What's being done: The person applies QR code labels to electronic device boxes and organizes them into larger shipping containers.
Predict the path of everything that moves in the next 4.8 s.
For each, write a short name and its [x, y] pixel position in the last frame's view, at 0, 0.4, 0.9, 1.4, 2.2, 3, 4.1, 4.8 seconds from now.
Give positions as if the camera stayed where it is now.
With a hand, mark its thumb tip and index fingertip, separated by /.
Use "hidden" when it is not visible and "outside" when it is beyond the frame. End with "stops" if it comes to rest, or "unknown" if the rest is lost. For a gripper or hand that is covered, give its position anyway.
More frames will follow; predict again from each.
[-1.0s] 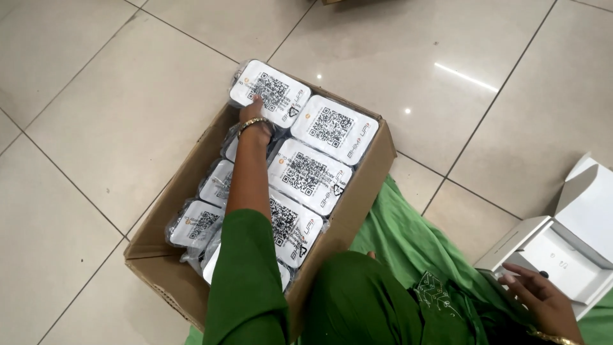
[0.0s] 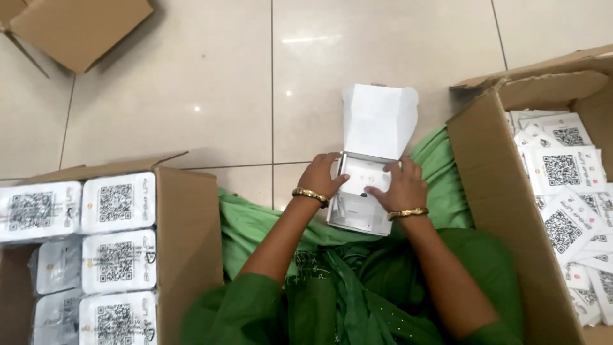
white product box with hinged lid: [364, 192] [350, 189] [347, 193] [348, 193] [355, 197] [349, 200] [345, 194] [334, 189]
left hand: [344, 176]/[335, 153] [329, 183]/[303, 153] [304, 125]/[304, 121] [304, 177]/[307, 182] [321, 188]/[315, 174] [333, 201]/[316, 184] [325, 191]/[316, 209] [299, 181]/[304, 170]
right hand: [368, 189]/[390, 163] [367, 165]/[389, 150] [373, 175]/[377, 154] [389, 163]/[380, 163] [386, 169]/[377, 162] [372, 190]/[375, 177] [362, 192]/[371, 186] [389, 184]/[384, 168]

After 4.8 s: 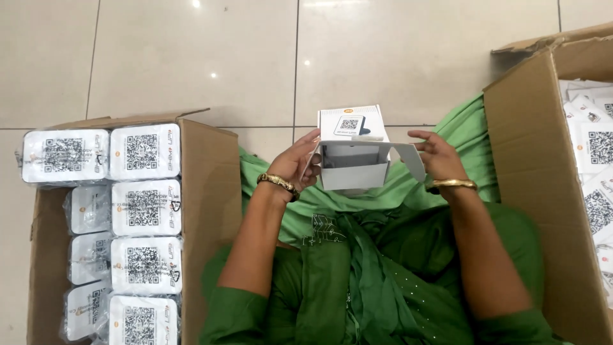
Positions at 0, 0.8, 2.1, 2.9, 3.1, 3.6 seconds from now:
white product box with hinged lid: [352, 151] [341, 150] [329, 153] stops
left hand: [316, 141]/[322, 131] [297, 142]/[303, 125] [309, 158]/[295, 134] [307, 152]/[300, 146] [306, 154]/[300, 152] [305, 154]/[289, 124]
right hand: [411, 150]/[407, 133] [358, 175]/[374, 150] [357, 159]/[354, 132] [356, 157]/[361, 147] stops

